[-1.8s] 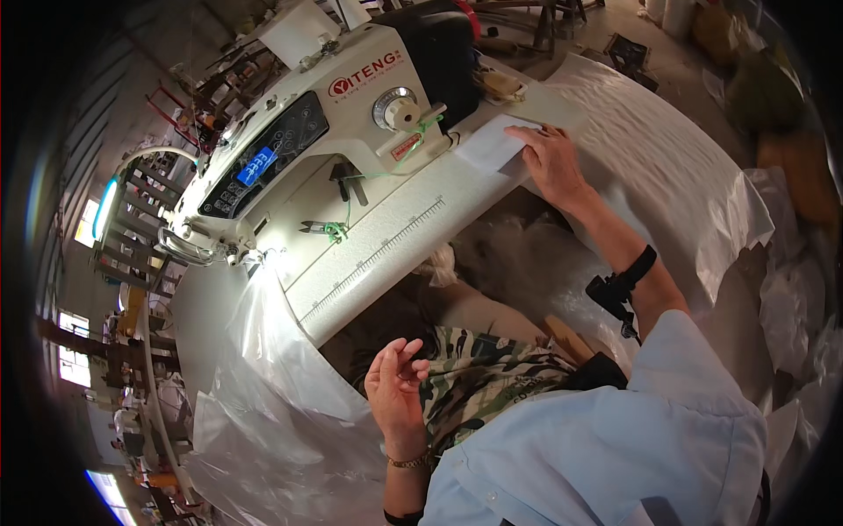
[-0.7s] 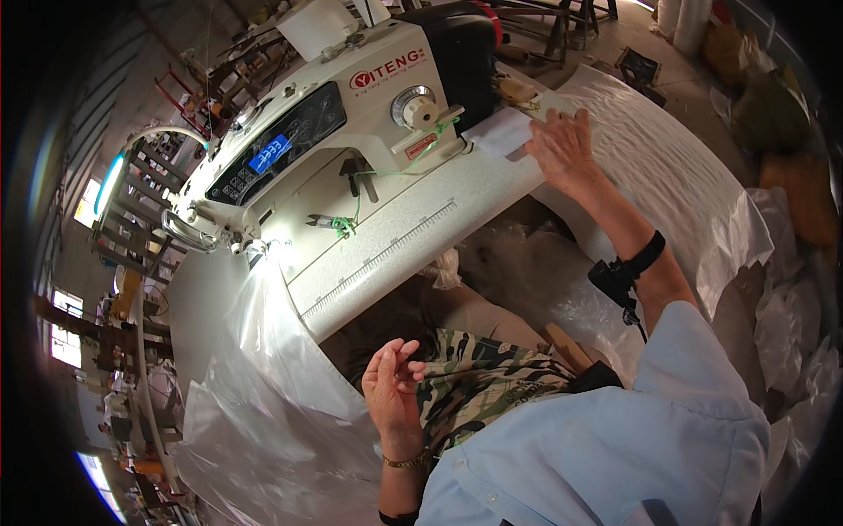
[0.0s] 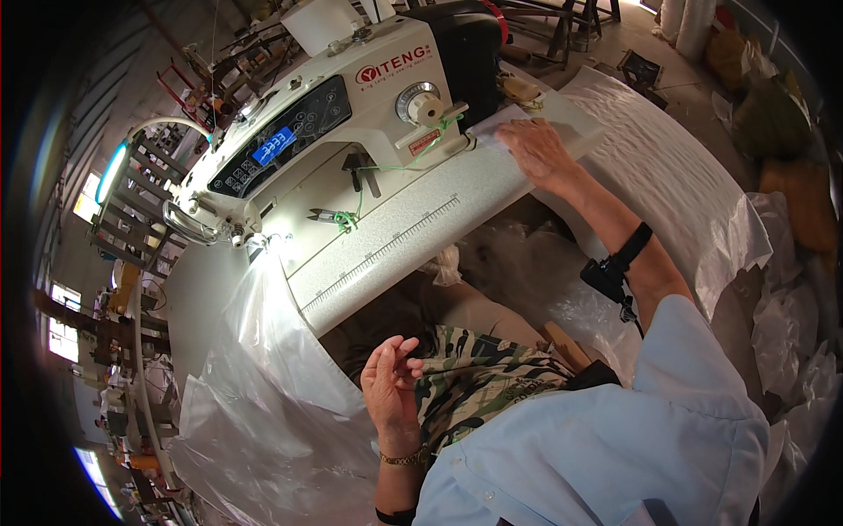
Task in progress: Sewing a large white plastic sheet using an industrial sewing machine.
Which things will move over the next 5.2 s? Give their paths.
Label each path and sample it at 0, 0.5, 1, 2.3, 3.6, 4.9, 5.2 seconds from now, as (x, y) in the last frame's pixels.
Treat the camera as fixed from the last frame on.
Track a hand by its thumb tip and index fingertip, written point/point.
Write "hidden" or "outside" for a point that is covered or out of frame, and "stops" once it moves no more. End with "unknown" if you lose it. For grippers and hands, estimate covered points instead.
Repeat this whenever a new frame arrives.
large white plastic sheet: (274, 401) (274, 401) (274, 401) (267, 450) (272, 441) (265, 442) (261, 432)
right hand: (508, 142)/(500, 132) (502, 141)/(501, 141) (512, 140)/(501, 138) (395, 308)/(392, 296) (387, 415)/(389, 409) (293, 291)/(288, 271) (292, 291)/(290, 265)

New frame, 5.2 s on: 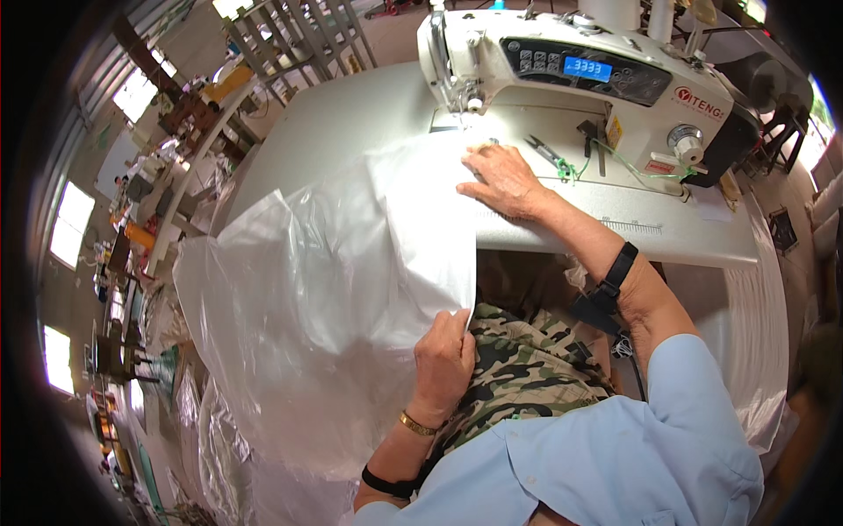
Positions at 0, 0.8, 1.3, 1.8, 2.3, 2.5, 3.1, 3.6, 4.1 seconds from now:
large white plastic sheet: (332, 296) (329, 289) (333, 290) (319, 253) (323, 250) (313, 279) (328, 275) (341, 279) (354, 294)
left hand: (463, 334)/(467, 312) (459, 332)/(462, 314) (456, 316)/(459, 302) (453, 218)/(451, 218) (415, 198)/(408, 179) (375, 220)/(359, 198) (383, 214)/(363, 191) (434, 279)/(415, 252) (437, 333)/(431, 335)
right hand: (460, 189)/(469, 166) (459, 193)/(467, 166) (459, 192)/(467, 166) (467, 183)/(468, 167) (481, 164)/(472, 156) (466, 183)/(476, 184) (450, 343)/(447, 354) (496, 344)/(486, 351) (486, 358)/(476, 363)

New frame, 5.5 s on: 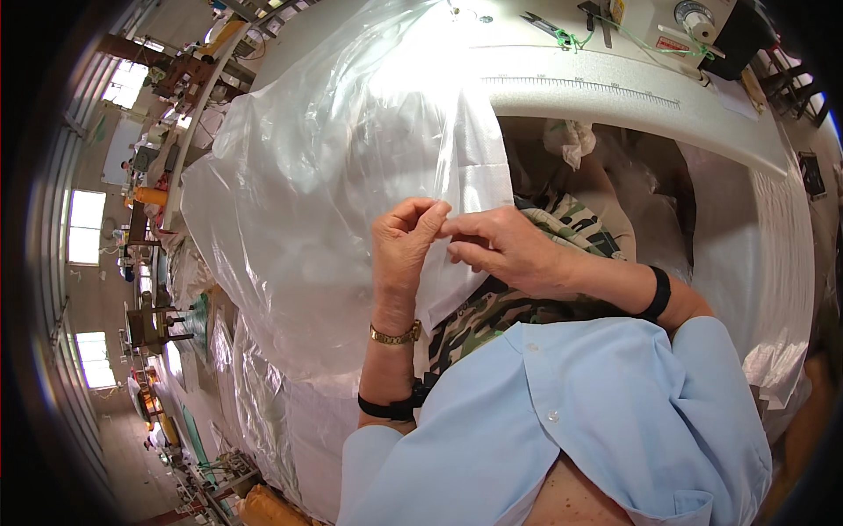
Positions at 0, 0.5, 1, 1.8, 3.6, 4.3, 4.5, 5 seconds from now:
large white plastic sheet: (342, 184) (344, 197) (335, 212) (338, 230) (303, 171) (330, 207) (332, 203) (332, 179)
left hand: (445, 207)/(449, 211) (476, 223)/(472, 223) (467, 236)/(468, 241) (454, 244)/(458, 246) (365, 236)/(367, 224) (449, 270)/(446, 249) (440, 279)/(431, 233) (446, 259)/(452, 233)
right hand: (457, 246)/(443, 234) (489, 234)/(480, 233) (476, 273)/(475, 263) (463, 265)/(459, 258) (379, 212)/(370, 195) (480, 98)/(455, 100) (473, 97)/(456, 97) (452, 73)/(450, 62)

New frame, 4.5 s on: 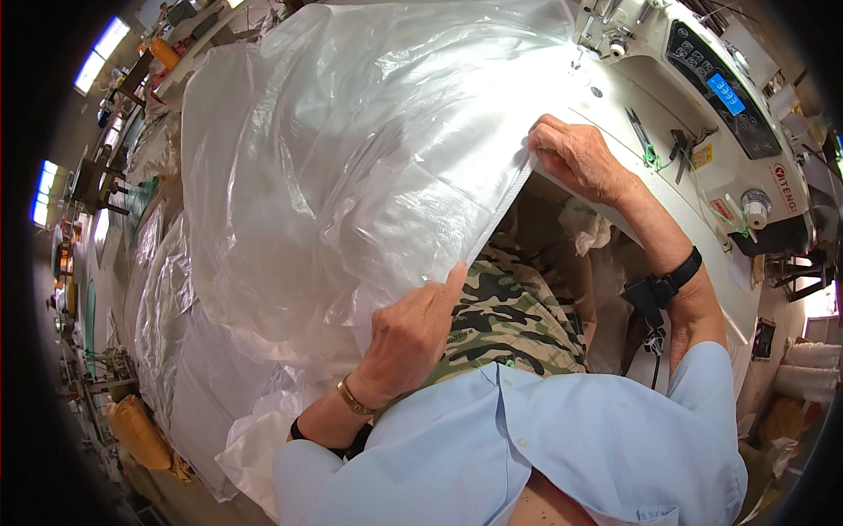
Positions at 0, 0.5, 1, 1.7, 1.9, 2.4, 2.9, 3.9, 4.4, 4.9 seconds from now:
large white plastic sheet: (362, 178) (374, 151) (394, 103) (366, 104) (377, 109) (354, 139) (366, 161) (374, 168) (370, 178) (362, 195)
left hand: (440, 312)/(458, 268) (446, 291)/(464, 270) (477, 232)/(479, 231) (537, 109)/(529, 113) (513, 100)/(516, 95) (450, 91)/(446, 74) (481, 193)/(482, 168) (470, 251)/(473, 252) (491, 287)/(485, 284) (473, 289)/(469, 292)
right hand: (549, 155)/(537, 146) (541, 120)/(545, 107) (541, 121)/(554, 100) (555, 107)/(554, 86) (570, 99)/(570, 87) (471, 224)/(471, 227) (483, 306)/(468, 306) (476, 307)/(463, 304) (465, 337)/(472, 336) (454, 350)/(466, 345)

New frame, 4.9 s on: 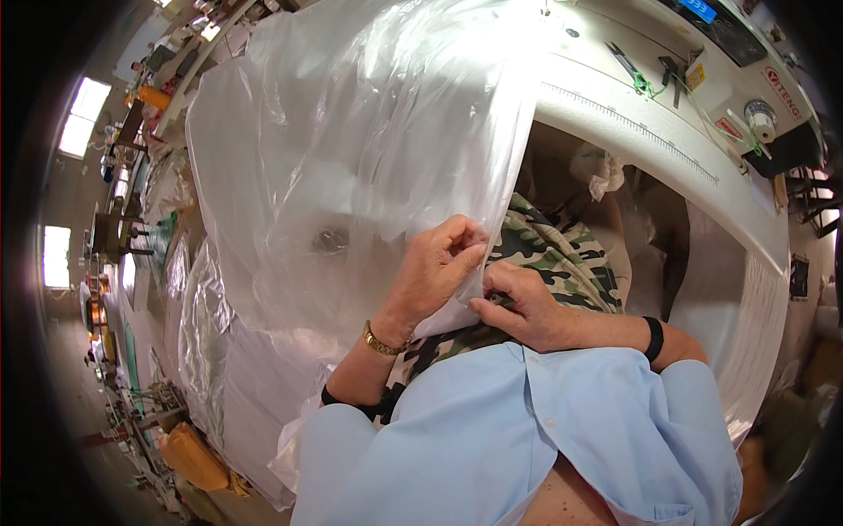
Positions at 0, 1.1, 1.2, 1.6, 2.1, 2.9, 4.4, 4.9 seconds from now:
large white plastic sheet: (358, 171) (342, 163) (340, 162) (348, 136) (368, 112) (390, 69) (365, 76) (379, 91)
left hand: (483, 243)/(480, 248) (458, 251)/(454, 217) (455, 253)/(460, 214) (467, 261)/(476, 232) (494, 268)/(500, 252) (508, 116)/(509, 112) (283, 147)/(279, 135) (479, 164)/(481, 151)
right hand: (474, 309)/(486, 302) (483, 181)/(480, 182) (426, 206)/(414, 195) (486, 188)/(490, 181) (529, 69)/(540, 58) (520, 72)/(534, 48) (482, 170)/(474, 169) (502, 173)/(494, 180)

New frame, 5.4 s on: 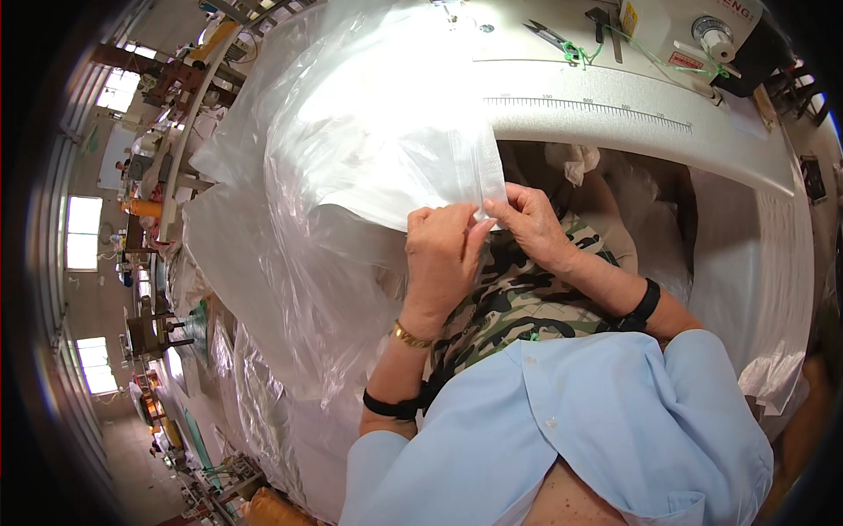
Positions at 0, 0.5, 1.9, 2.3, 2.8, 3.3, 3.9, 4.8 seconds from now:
left hand: (478, 222)/(475, 216) (452, 230)/(461, 204) (450, 182)/(444, 173) (444, 186)/(441, 181) (454, 212)/(458, 209) (470, 218)/(475, 213) (472, 222)/(473, 218) (456, 223)/(455, 208)
right hand: (486, 199)/(479, 210) (497, 215)/(507, 191) (480, 178)/(484, 170) (481, 176)/(475, 166) (506, 193)/(515, 180) (495, 197)/(485, 209) (506, 213)/(504, 183) (500, 219)/(499, 210)

